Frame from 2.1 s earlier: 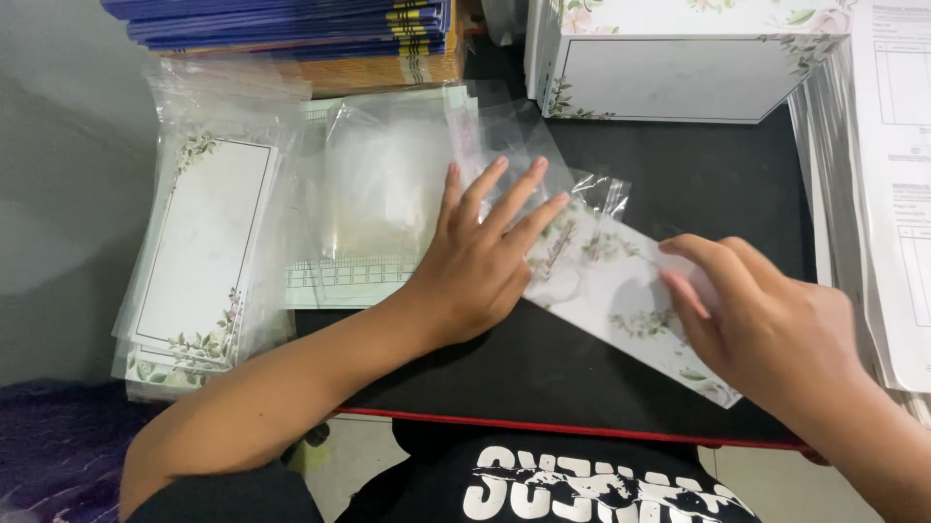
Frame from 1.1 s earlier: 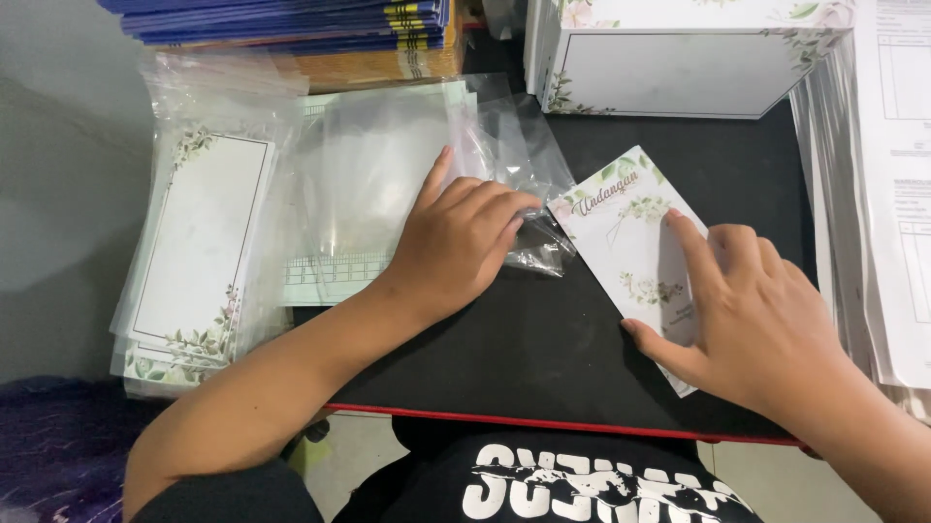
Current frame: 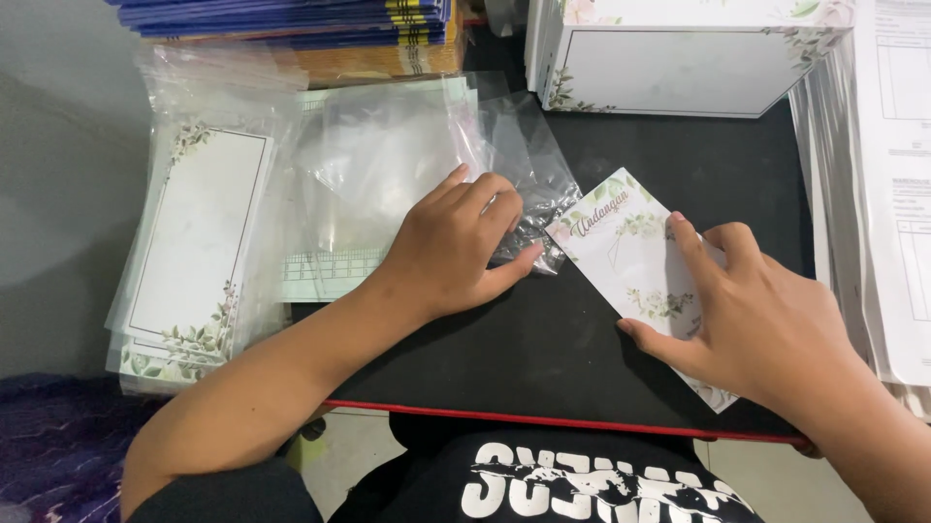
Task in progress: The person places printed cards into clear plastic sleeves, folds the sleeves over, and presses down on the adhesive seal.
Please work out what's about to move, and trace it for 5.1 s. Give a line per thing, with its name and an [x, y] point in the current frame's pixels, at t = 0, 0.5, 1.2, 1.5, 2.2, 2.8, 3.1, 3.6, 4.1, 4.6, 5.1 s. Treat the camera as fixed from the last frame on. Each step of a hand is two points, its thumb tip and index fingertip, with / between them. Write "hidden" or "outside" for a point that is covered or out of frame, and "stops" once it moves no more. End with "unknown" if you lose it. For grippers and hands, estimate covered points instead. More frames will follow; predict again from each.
floral invitation card: [662, 286] [643, 282] [631, 304] [641, 284] [639, 271] [636, 264] [635, 265] [634, 266] [645, 254] [633, 266] [624, 264]
clear plastic sleeve: [448, 180] [444, 182] [449, 185] [448, 182] [453, 178] [453, 172] [453, 173] [455, 173] [462, 170] [462, 174] [473, 177]
left hand: [535, 246]/[505, 223] [507, 234]/[500, 232] [493, 226]/[519, 214] [495, 223]/[521, 212] [528, 256]/[543, 214] [492, 206]/[490, 216] [481, 186]/[481, 217] [486, 179]/[491, 194] [508, 230]/[512, 228] [540, 246]/[537, 223] [547, 296]/[550, 209]
right hand: [630, 331]/[678, 214] [632, 345]/[648, 227] [641, 365]/[621, 272] [643, 339]/[643, 242] [621, 333]/[632, 239] [624, 328]/[641, 235] [622, 327]/[641, 233] [624, 326]/[638, 234] [634, 308]/[659, 220] [621, 332]/[634, 239] [611, 330]/[619, 241]

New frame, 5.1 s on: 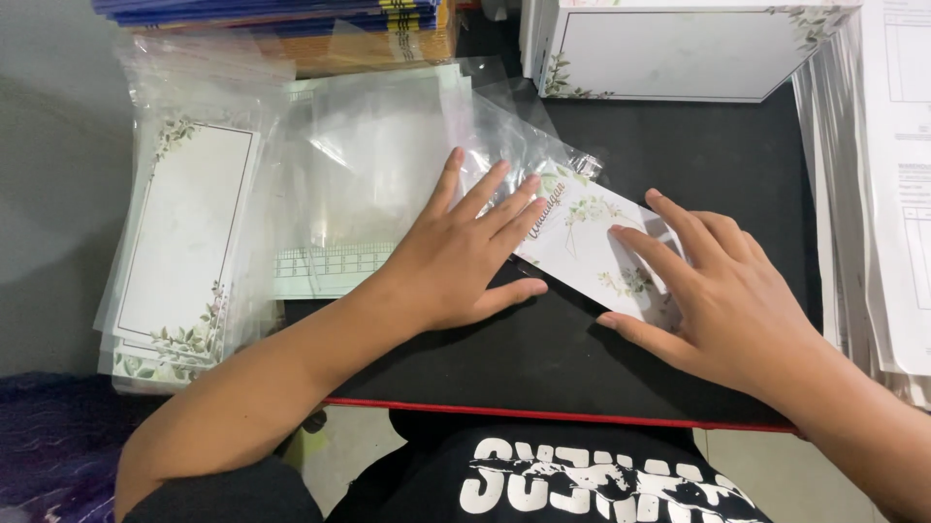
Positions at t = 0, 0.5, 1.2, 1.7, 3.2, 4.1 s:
floral invitation card: [623, 254] [626, 236] [636, 200] [536, 205] [502, 192] [495, 186]
clear plastic sleeve: [465, 167] [477, 169] [424, 169] [465, 193] [516, 211] [511, 208]
left hand: [544, 288]/[546, 198] [528, 284]/[575, 194] [487, 177]/[511, 156] [529, 217]/[553, 195] [562, 248]/[589, 235] [559, 253]/[589, 232]
right hand: [610, 322]/[618, 231] [624, 307]/[642, 226] [782, 369]/[832, 222] [629, 395]/[665, 266] [601, 364]/[603, 262] [595, 362]/[592, 255]

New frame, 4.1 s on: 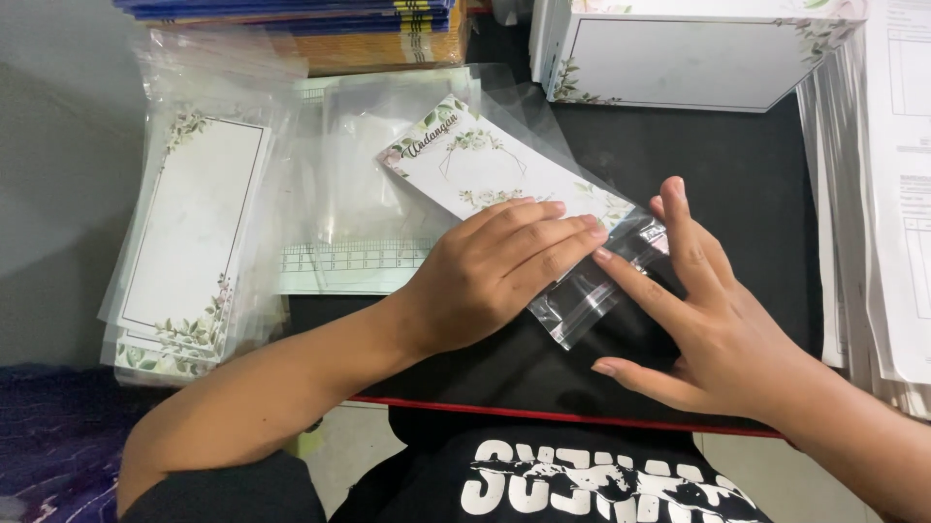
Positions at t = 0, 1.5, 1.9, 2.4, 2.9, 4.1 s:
floral invitation card: [506, 186] [653, 143] [497, 110] [176, 210] [178, 246] [205, 242]
clear plastic sleeve: [521, 208] [664, 149] [517, 111] [190, 207] [188, 236] [215, 227]
left hand: [568, 253]/[598, 233] [540, 158]/[553, 154] [417, 98]/[439, 43] [105, 253]/[63, 187] [168, 288]/[127, 252] [212, 277]/[168, 208]
right hand: [598, 362]/[599, 256] [853, 85]/[803, 12] unknown

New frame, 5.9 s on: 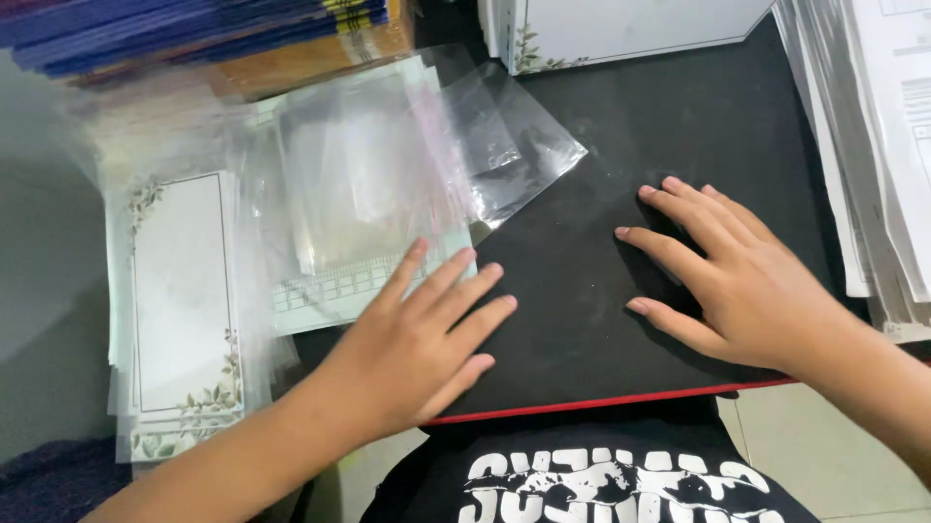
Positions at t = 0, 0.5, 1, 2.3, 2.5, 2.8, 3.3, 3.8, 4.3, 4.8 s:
clear plastic sleeve: [473, 145] [473, 145] [475, 140] [398, 150] stops
floral invitation card: hidden hidden hidden outside outside outside outside [631, 216] [623, 230] [637, 212]
floral invitation card: hidden hidden hidden hidden hidden hidden hidden [673, 101] [673, 101] outside
left hand: [488, 356]/[507, 301] [578, 367]/[616, 314] [520, 208]/[493, 177] [446, 123]/[455, 39] [578, 85]/outside [597, 22]/outside [634, 41]/[683, 6] [567, 269]/[589, 230] [583, 296]/[597, 221] [639, 174]/[655, 51]
right hand: [637, 305]/[626, 231] [627, 297]/[618, 239] [614, 304]/[598, 256] [614, 301]/[603, 254] [619, 297]/[609, 254] [624, 289]/[615, 254] [653, 283]/[654, 256] [668, 274]/[628, 221] [660, 256]/[706, 235] [672, 241]/[672, 137]

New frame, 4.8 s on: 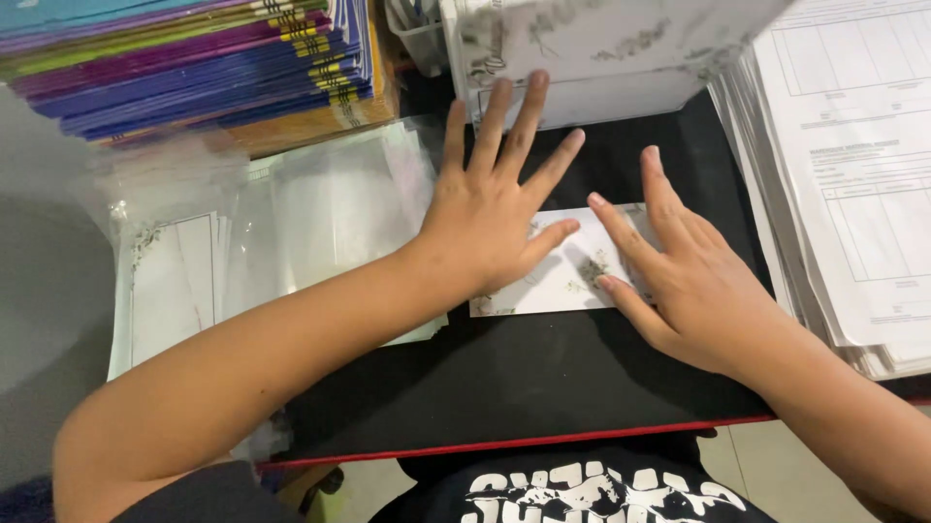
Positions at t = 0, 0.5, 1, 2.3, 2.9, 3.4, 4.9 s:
floral invitation card: [570, 259] [582, 255] [579, 252] [602, 271] [611, 290] [607, 300] [584, 310]
left hand: [580, 226]/[582, 128] [513, 105]/[579, 5] [559, 338]/[564, 244] [520, 294]/[516, 309] [530, 337]/[542, 325] [582, 381]/[592, 328] [575, 411]/[610, 326]
right hand: [604, 285]/[594, 197] [593, 326]/[578, 256] [599, 325]/[569, 254] [643, 325]/[612, 296] [720, 337]/[685, 318] [644, 374]/[634, 305] [603, 362]/[594, 263]

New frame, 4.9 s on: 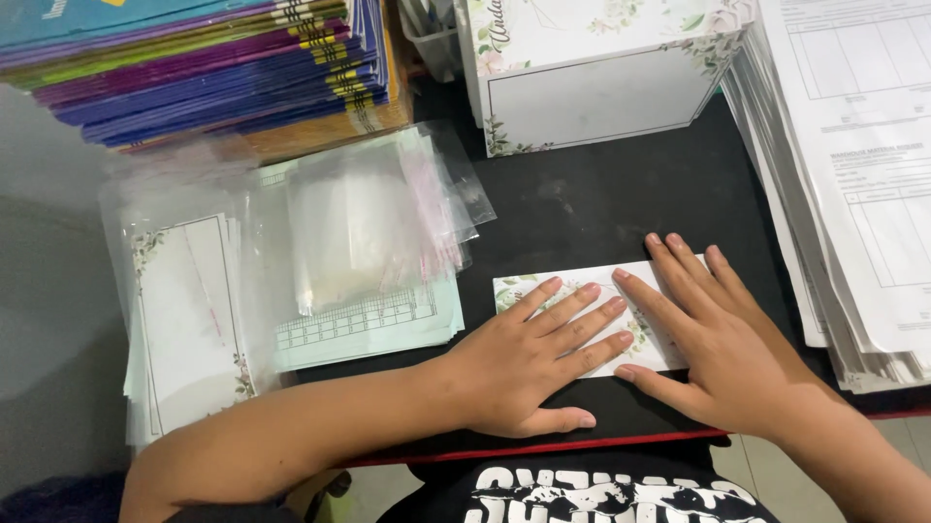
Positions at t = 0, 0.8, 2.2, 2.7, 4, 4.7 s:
left hand: [594, 422]/[630, 336] [595, 427]/[630, 333] [594, 430]/[628, 332] [589, 396]/[620, 341] [581, 380]/[608, 306] [587, 401]/[612, 317]
right hand: [623, 372]/[614, 272] [624, 372]/[619, 274] [622, 371]/[614, 277] [624, 370]/[613, 277] [651, 450]/[630, 343] [645, 448]/[625, 344]

